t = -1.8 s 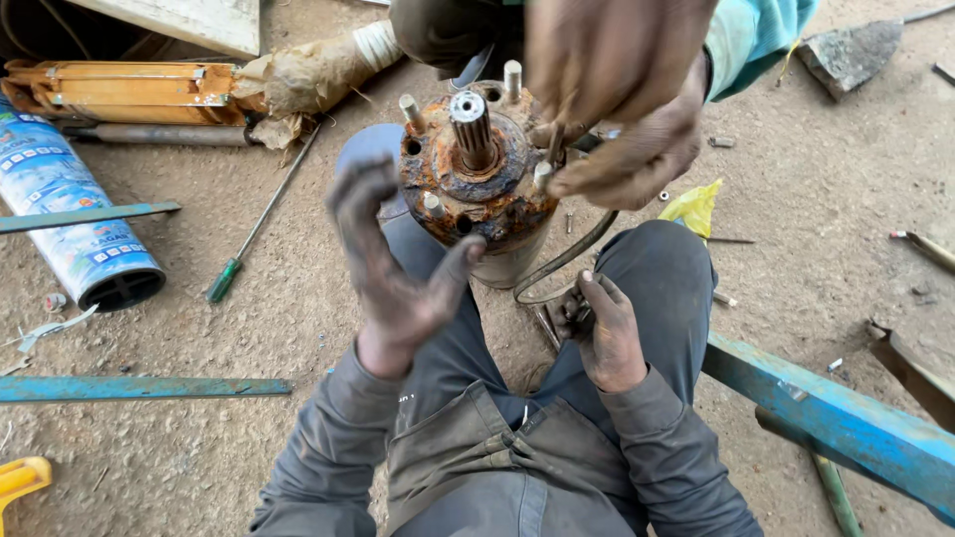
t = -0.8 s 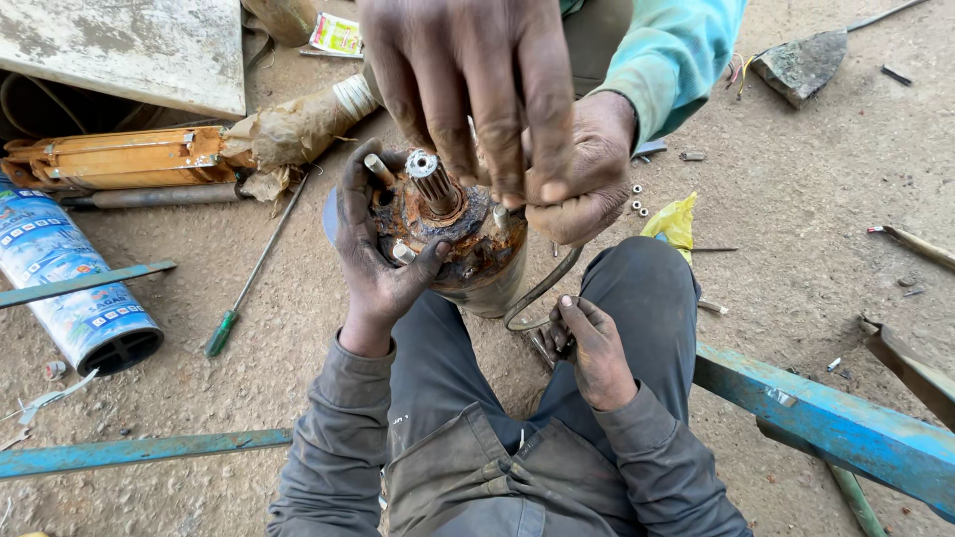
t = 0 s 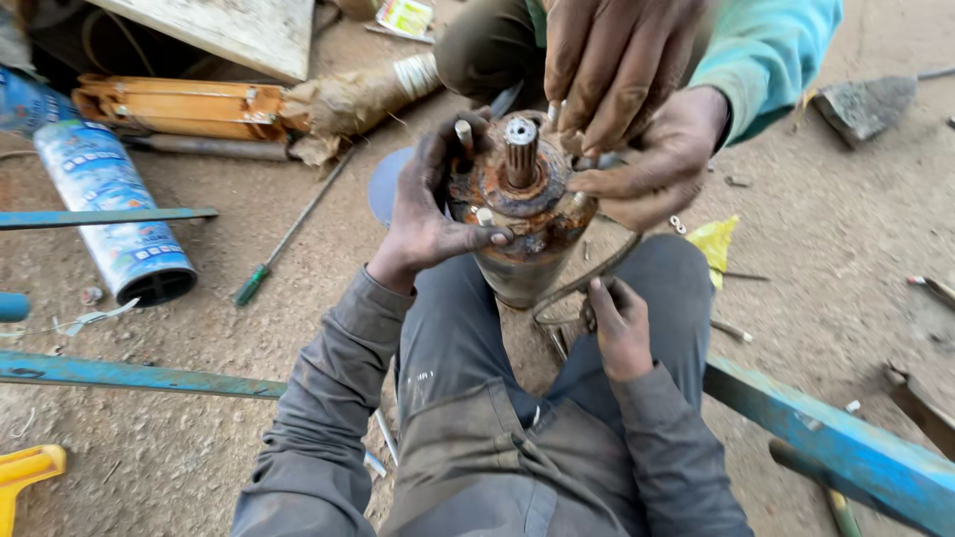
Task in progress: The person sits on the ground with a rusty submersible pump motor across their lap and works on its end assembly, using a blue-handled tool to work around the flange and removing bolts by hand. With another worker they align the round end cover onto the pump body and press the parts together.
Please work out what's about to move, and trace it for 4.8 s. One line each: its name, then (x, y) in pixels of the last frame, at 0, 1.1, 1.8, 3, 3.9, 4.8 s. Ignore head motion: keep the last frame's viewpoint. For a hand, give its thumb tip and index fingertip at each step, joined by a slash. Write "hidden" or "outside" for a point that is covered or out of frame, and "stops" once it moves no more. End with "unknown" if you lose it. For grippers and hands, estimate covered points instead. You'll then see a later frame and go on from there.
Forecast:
cylindrical pump motor with splined shaft: (522, 239) (515, 218) (514, 217) (520, 214) (510, 214) (521, 224)
flat dark grey power cable: (582, 279) (582, 279) (596, 228) (621, 199) (588, 259) (646, 207)
left hand: (500, 241)/(476, 121) (490, 214)/(457, 109) (482, 247)/(444, 126) (483, 239)/(456, 131) (487, 243)/(459, 134) (432, 212)/(457, 149)
right hand: (595, 282)/(585, 293) (574, 254)/(573, 257) (624, 111)/(612, 94) (577, 193)/(561, 189) (580, 211)/(568, 187) (610, 296)/(595, 304)

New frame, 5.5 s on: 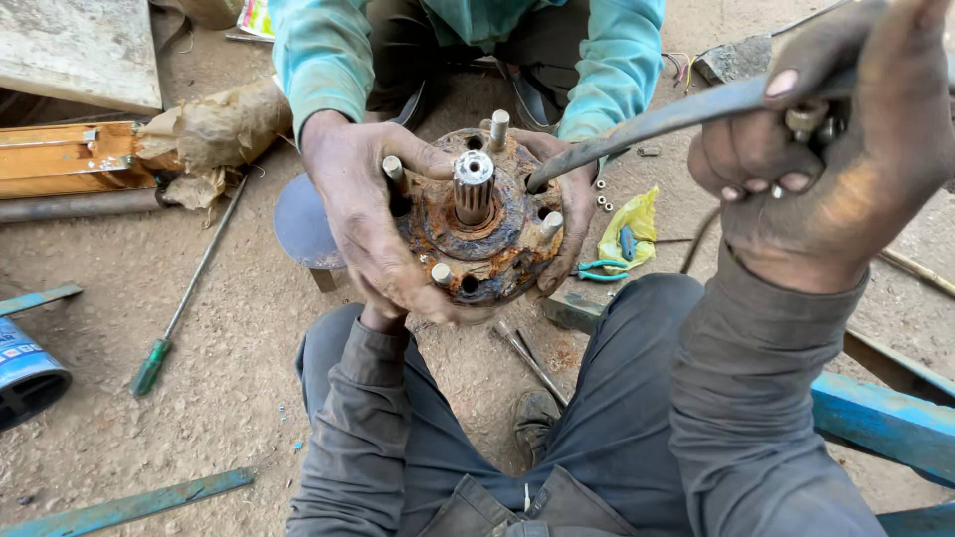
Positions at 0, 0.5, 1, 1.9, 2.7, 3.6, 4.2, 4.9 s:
cylindrical pump motor with splined shaft: (477, 246) (469, 246) (475, 241) (473, 233) (478, 231) (490, 243) (496, 240) (480, 243)
flat dark grey power cable: (694, 110) (680, 127) (672, 129) (597, 126) (585, 156) (610, 132) stops
handful of small metal nuts and bolts: (810, 122) (813, 144) (795, 147) hidden (611, 179) hidden hidden (564, 244)
left hand: (462, 181)/(436, 304) (476, 192)/(429, 293) (470, 287)/(408, 201) (394, 282)/(402, 192) (405, 283)/(411, 192) (490, 265)/(473, 184) (505, 225)/(469, 143) (529, 101)/(516, 181)
right hand: (942, 70)/(795, 131) (871, 90)/(796, 156) (820, 122)/(757, 173) (757, 79)/(707, 85) (620, 143)/(600, 163) (558, 209)/(536, 200) (568, 282)/(560, 188) (552, 276)/(539, 177)

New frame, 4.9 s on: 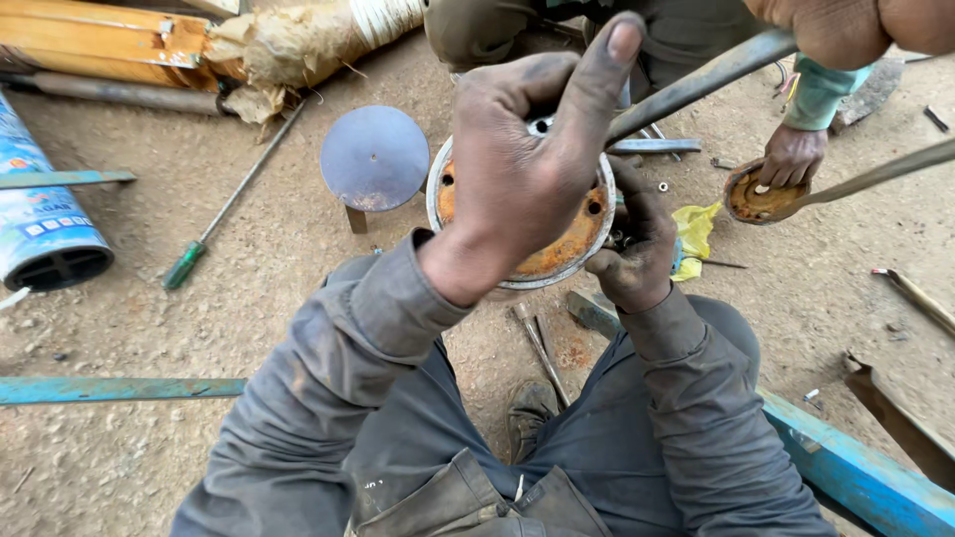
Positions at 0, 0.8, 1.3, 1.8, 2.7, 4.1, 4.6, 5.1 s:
cylindrical pump motor with splined shaft: (530, 216) (529, 226) (497, 209) (545, 225) (532, 234) (489, 221) (500, 216) (515, 221)
left hand: (634, 58)/(590, 154) (652, 134)/(596, 200) (662, 85)/(668, 121) (474, 282)/(451, 212) (467, 305)/(448, 233) (491, 248)/(508, 200) (466, 209)/(459, 170) (471, 296)/(440, 234)
right hand: (598, 271)/(609, 160) (604, 273)/(611, 167) (620, 288)/(617, 204) (672, 175)/(665, 241) (555, 139)/(581, 260) (533, 157)/(554, 250) (528, 169)/(567, 264) (589, 286)/(598, 214)

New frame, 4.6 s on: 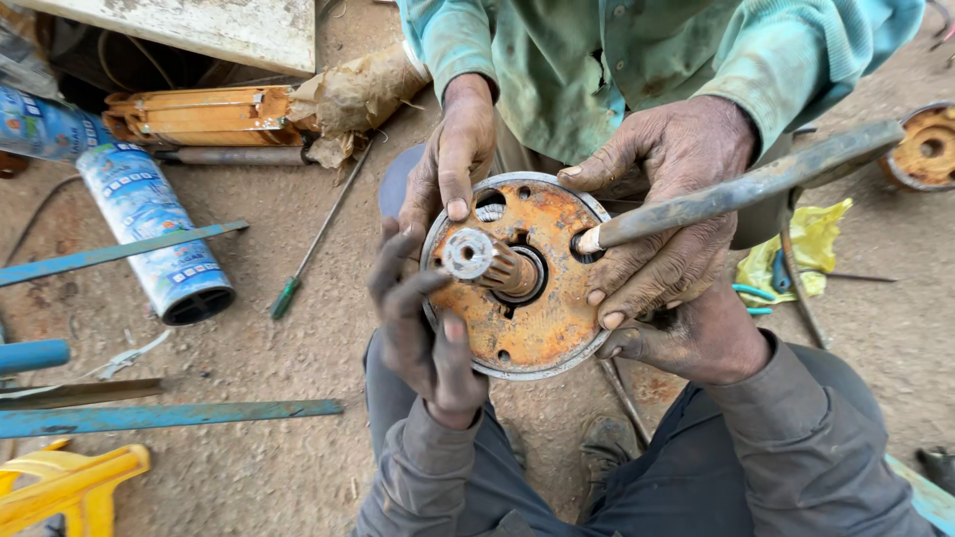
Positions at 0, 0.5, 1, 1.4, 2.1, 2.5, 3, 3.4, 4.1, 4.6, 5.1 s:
cylindrical pump motor with splined shaft: (516, 277) (546, 270) (558, 267) (559, 271) (550, 268) (518, 274) (556, 254) (502, 330) (556, 325) (536, 268) (548, 313)
left hand: (471, 280)/(455, 244) (490, 365)/(456, 299) (505, 369)/(455, 291) (502, 366)/(444, 287) (485, 369)/(434, 275) (574, 203)/(578, 167) (536, 244)/(543, 274) (409, 306)/(468, 345) (302, 412)/(316, 384) (401, 427)/(404, 395) (480, 477)/(481, 452)
right hand: (558, 211)/(599, 325) (644, 334)/(654, 246) (634, 299)/(609, 364) (594, 359)/(575, 335) (583, 365)/(572, 340) (554, 356)/(569, 332) (644, 283)/(652, 291) (661, 311)/(649, 331) (697, 450)/(660, 460) (595, 338)/(539, 352) (672, 347)/(667, 369)

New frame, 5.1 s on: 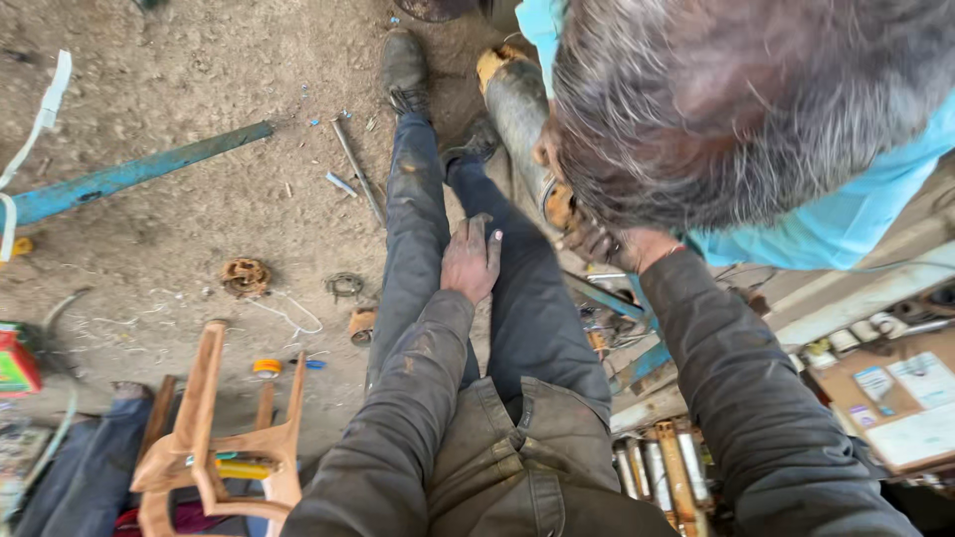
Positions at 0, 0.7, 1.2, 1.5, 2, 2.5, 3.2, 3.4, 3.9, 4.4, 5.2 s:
cylindrical pump motor with splined shaft: (528, 134) (539, 139) (538, 134) (540, 130) (531, 121) (519, 109) stops
left hand: (495, 234)/(488, 218) (520, 223)/(507, 212) (527, 226)/(511, 215) (575, 208)/(539, 170) (525, 147)/(531, 152) (535, 141)/(529, 154) (527, 144)/(524, 152) stops
right hand: (591, 184)/(584, 192) (596, 198)/(601, 211) (602, 195)/(590, 224) (604, 186)/(596, 210) unknown

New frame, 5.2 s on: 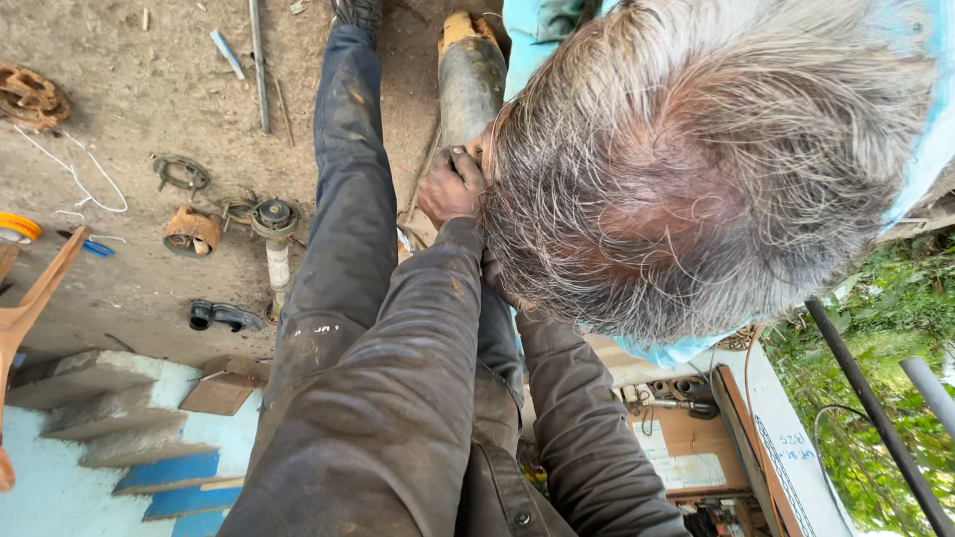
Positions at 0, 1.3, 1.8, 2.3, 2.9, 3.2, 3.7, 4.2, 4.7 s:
cylindrical pump motor with splined shaft: (472, 104) (456, 103) (455, 111) (446, 110) (451, 113) (452, 113) (457, 106) (453, 108) (462, 139)
left hand: (456, 139)/(450, 138) (437, 143)/(435, 143) (437, 146)/(434, 146) (428, 147)/(425, 145) (437, 145)/(432, 143) (435, 145)/(431, 145) (439, 150)/(433, 148) (440, 140)/(438, 143) (391, 126)/(424, 113)

